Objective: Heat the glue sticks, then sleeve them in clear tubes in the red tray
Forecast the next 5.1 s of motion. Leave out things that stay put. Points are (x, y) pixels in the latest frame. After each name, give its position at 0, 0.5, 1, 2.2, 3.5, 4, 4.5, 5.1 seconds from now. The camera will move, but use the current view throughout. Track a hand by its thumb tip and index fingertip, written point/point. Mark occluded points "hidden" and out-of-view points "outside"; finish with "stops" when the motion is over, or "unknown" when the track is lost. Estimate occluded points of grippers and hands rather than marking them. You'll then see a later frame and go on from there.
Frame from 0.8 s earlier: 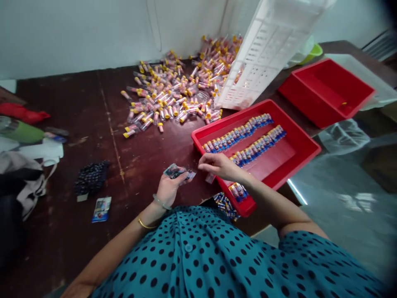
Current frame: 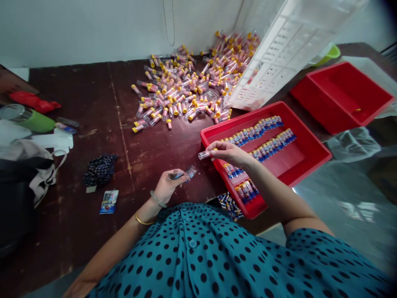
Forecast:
stack of blue printed sleeves: (179, 175) (181, 178) (189, 178) (186, 176) (151, 168) (162, 172) (166, 175) (180, 179)
yellow-capped pink glue stick: (206, 154) (203, 165) (202, 174) (260, 175) hidden hidden hidden (261, 182)
yellow-capped pink glue stick: hidden hidden hidden hidden (173, 150) (177, 160) (187, 157) (191, 173)
left hand: (191, 177)/(186, 179) (194, 182)/(189, 181) (200, 177)/(201, 175) (194, 174)/(195, 174) (159, 161)/(163, 162) (173, 171)/(174, 172) (180, 180)/(174, 179) (190, 177)/(191, 176)
right hand: (211, 154)/(209, 151) (208, 161)/(202, 156) (203, 177)/(203, 170) (263, 173)/(263, 166) (171, 147)/(169, 146) (173, 164)/(175, 164) (194, 148)/(189, 145) (192, 179)/(192, 171)

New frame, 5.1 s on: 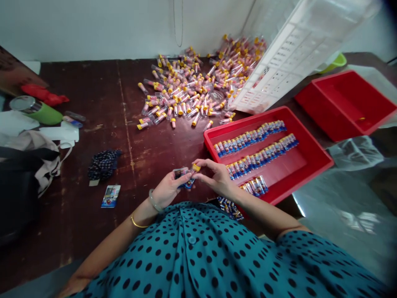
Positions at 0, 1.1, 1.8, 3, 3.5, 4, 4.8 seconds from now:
stack of blue printed sleeves: (183, 176) (186, 172) (157, 157) (165, 165) (168, 165) (183, 165) (192, 167)
yellow-capped pink glue stick: (194, 171) (270, 173) hidden hidden hidden (267, 177) (267, 177)
yellow-capped pink glue stick: hidden hidden (183, 127) (182, 148) (186, 152) (194, 163) (280, 153)
left hand: (193, 175)/(193, 175) (193, 167)/(195, 169) (167, 155)/(167, 156) (178, 165)/(173, 168) (181, 168)/(177, 167) (194, 165)/(193, 162) (201, 166)/(201, 167)
right hand: (194, 177)/(195, 169) (260, 161)/(260, 159) (185, 123)/(183, 125) (186, 151)/(184, 146) (190, 148)/(191, 142) (194, 171)/(195, 160) (274, 151)/(278, 146)

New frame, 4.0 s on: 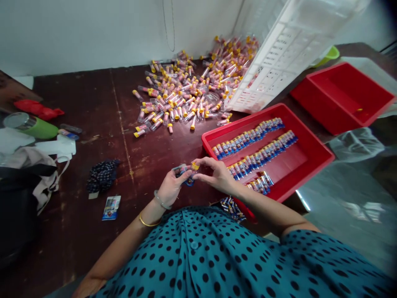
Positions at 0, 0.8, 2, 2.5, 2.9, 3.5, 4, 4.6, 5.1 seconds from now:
stack of blue printed sleeves: (182, 173) (191, 173) (152, 158) (148, 164) (156, 168) (162, 174) (169, 171) (169, 172) (188, 175)
yellow-capped pink glue stick: (194, 170) (282, 152) hidden hidden hidden hidden hidden hidden (276, 177)
yellow-capped pink glue stick: hidden hidden hidden (183, 118) (177, 141) (185, 149) (185, 155) (188, 159) (199, 171)
left hand: (193, 172)/(193, 168) (201, 172)/(201, 172) (157, 156)/(161, 157) (161, 161)/(158, 165) (168, 169)/(164, 170) (175, 177)/(172, 176) (180, 171)/(178, 177) (184, 175)/(181, 174) (198, 174)/(199, 170)
right hand: (194, 179)/(194, 167) (273, 151)/(277, 146) (164, 148)/(167, 148) (187, 127)/(188, 125) (183, 137)/(181, 144) (193, 139)/(186, 135) (182, 162)/(183, 164) (193, 150)/(190, 147) (200, 176)/(199, 169)

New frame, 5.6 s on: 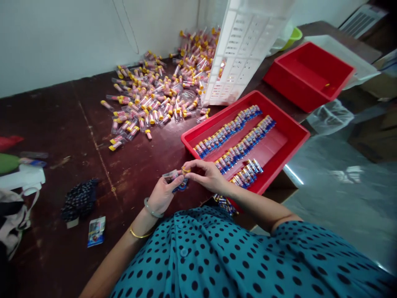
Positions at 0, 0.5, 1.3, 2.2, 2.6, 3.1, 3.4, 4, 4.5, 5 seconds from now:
stack of blue printed sleeves: (176, 179) (168, 186) (157, 186) (124, 188) (143, 185) (173, 189) (169, 190) (170, 187) (170, 187) (177, 185)
yellow-capped pink glue stick: (185, 173) (254, 158) (258, 164) stops
yellow-capped pink glue stick: hidden hidden hidden (148, 126) (155, 170) (184, 181) (188, 171) (185, 161) (181, 173) (185, 179)
left hand: (183, 176)/(184, 172) (178, 182)/(179, 181) (166, 182)/(168, 179) (130, 179)/(136, 179) (155, 181)/(156, 180) (183, 189)/(184, 190) (182, 191)/(179, 194) (182, 188)/(181, 189) (184, 189)/(181, 188) (187, 182)/(189, 179)
right hand: (186, 175)/(185, 169) (256, 153)/(255, 151) (248, 142)/(242, 142) (157, 127)/(157, 125) (165, 173)/(162, 174) (186, 183)/(185, 183) (199, 164)/(196, 159) (194, 160)/(192, 162) (195, 163)/(194, 159) (189, 185)/(189, 175)

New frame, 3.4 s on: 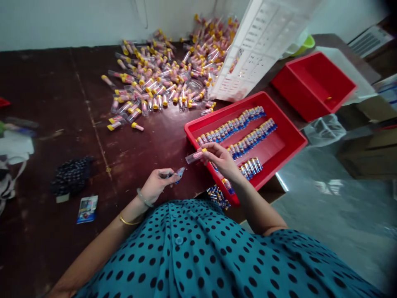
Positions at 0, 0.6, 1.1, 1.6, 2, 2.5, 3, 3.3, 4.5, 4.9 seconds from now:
stack of blue printed sleeves: (169, 175) (171, 172) (171, 172) (178, 171) (181, 170) (177, 170) (145, 172) (132, 171) (105, 181) (128, 177)
yellow-capped pink glue stick: (196, 156) (194, 145) (193, 153) (191, 164) (193, 164) (266, 153) (260, 161) stops
yellow-capped pink glue stick: hidden hidden hidden hidden hidden hidden hidden hidden (108, 174) (129, 169)
yellow-capped pink glue stick: hidden hidden hidden hidden hidden hidden hidden hidden (147, 173) (159, 182)
left hand: (182, 178)/(178, 180) (183, 174)/(181, 175) (185, 176)/(182, 175) (189, 169)/(191, 167) (193, 168)/(194, 164) (185, 164)/(188, 167) (152, 165)/(157, 161) (138, 164)/(142, 163) (115, 174)/(117, 174) (138, 174)/(139, 170)
right hand: (203, 153)/(201, 149) (199, 149)/(196, 150) (201, 150)/(199, 147) (190, 172)/(191, 163) (191, 171)/(192, 167) (263, 147)/(263, 141) unknown

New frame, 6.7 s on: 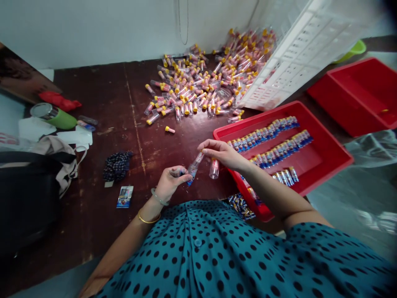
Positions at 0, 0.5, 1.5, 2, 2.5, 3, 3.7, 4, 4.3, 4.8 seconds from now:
stack of blue printed sleeves: (179, 173) (194, 173) (208, 174) (202, 167) (138, 172) (105, 197) (162, 178) (168, 178) (175, 177) (194, 175)
yellow-capped pink glue stick: (196, 163) (203, 174) (300, 166) (296, 173) stops
yellow-capped pink glue stick: (215, 168) (216, 192) (312, 169) (218, 172) hidden hidden (171, 160) (189, 159) (193, 162) (206, 175)
left hand: (194, 176)/(190, 175) (204, 172)/(204, 168) (218, 174)/(216, 171) (214, 165)/(212, 166) (150, 166)/(148, 165) (112, 187)/(111, 186) (172, 176)/(170, 180) (181, 177)/(177, 180) (190, 179)/(186, 179) (205, 174)/(204, 173)
right hand: (202, 151)/(200, 150) (207, 176)/(206, 172) (304, 157)/(305, 157) (242, 158)/(239, 159) (175, 171)/(167, 161) (134, 173)/(131, 171) (176, 164)/(171, 164) (195, 151)/(190, 148) (199, 152)/(194, 150) (207, 177)/(206, 173)

